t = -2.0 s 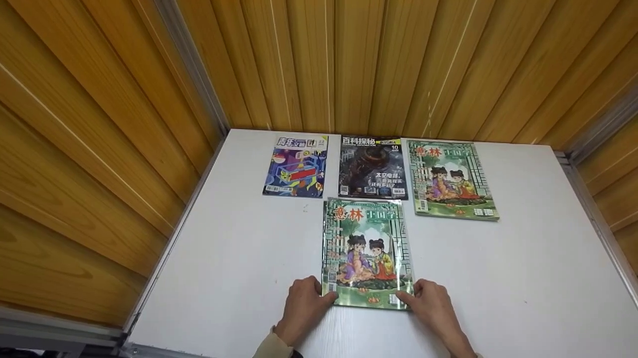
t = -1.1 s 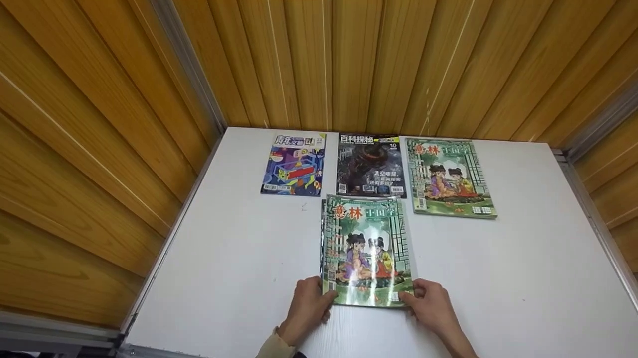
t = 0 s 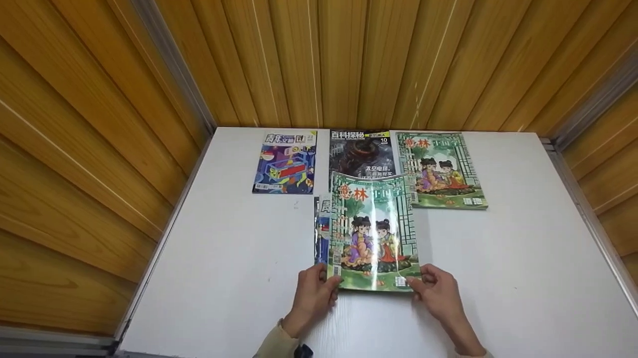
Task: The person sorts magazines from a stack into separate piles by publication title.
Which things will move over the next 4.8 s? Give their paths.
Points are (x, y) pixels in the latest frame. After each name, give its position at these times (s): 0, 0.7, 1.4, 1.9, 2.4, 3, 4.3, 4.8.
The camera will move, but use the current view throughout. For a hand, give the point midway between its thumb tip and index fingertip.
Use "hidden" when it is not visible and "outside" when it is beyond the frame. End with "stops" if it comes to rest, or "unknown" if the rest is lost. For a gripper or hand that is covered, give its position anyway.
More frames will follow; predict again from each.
green magazine with two cartoon girls: (373, 232) (416, 202) (439, 178) (439, 169) stops
left hand: (346, 278) (380, 246) (408, 215) (414, 205) (419, 202) (418, 204) (361, 248) (324, 281)
right hand: (415, 280) (452, 253) (477, 215) (482, 201) (486, 199) (485, 205) (450, 256) (412, 282)

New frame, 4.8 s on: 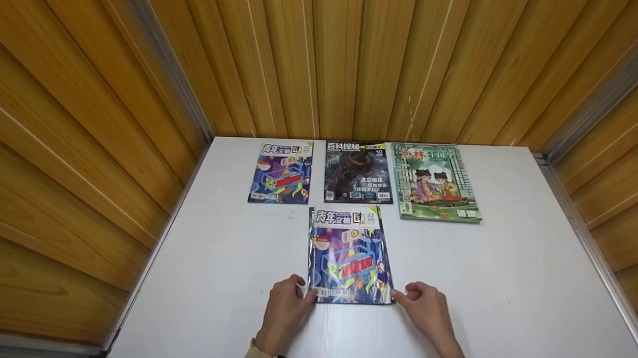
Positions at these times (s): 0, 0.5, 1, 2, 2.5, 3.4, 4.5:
purple illustrated magazine: (350, 254) (350, 254) (347, 253) (356, 252) (359, 252) (349, 243) (294, 189)
left hand: (317, 292) (323, 303) (322, 301) (339, 297) (347, 298) (331, 289) (280, 229)
right hand: (405, 294) (394, 300) (390, 295) (398, 294) (403, 292) (387, 281) (328, 218)

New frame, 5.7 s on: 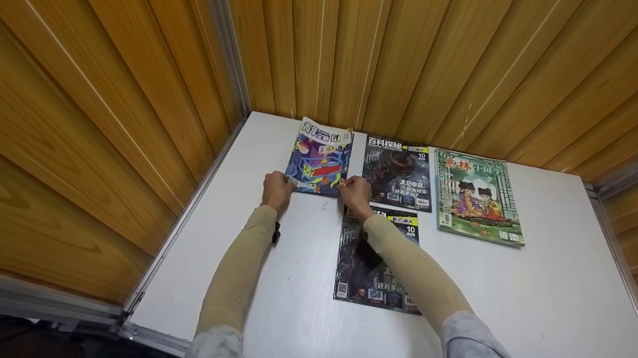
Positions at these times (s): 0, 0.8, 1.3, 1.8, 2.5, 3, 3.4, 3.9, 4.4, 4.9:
dark science magazine: (378, 259) (378, 259) (378, 259) (378, 259) (378, 259) (382, 257) (383, 258) (383, 259) (390, 251) (396, 225)
left hand: (298, 187) (294, 186) (301, 191) (336, 223) (349, 264) (348, 284) (349, 286) (353, 292) (358, 289) (363, 262)
right hand: (347, 190) (353, 195) (360, 203) (395, 235) (435, 285) (426, 305) (424, 309) (425, 307) (434, 303) (438, 277)

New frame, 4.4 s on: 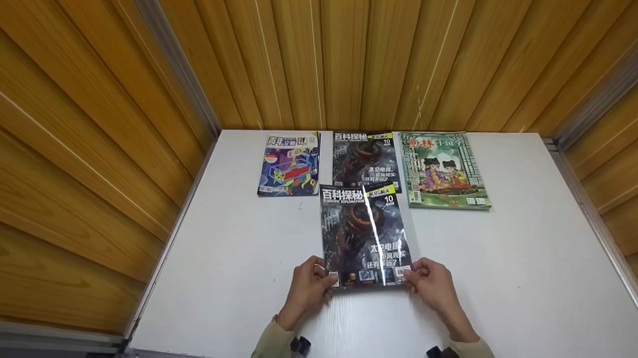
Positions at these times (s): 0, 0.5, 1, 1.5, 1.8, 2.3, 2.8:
dark science magazine: (364, 236) (366, 210) (370, 187) (366, 163) stops
left hand: (338, 276) (340, 250) (343, 220) (343, 195) (343, 187) stops
right hand: (412, 275) (412, 250) (410, 222) (406, 195) (404, 187) stops

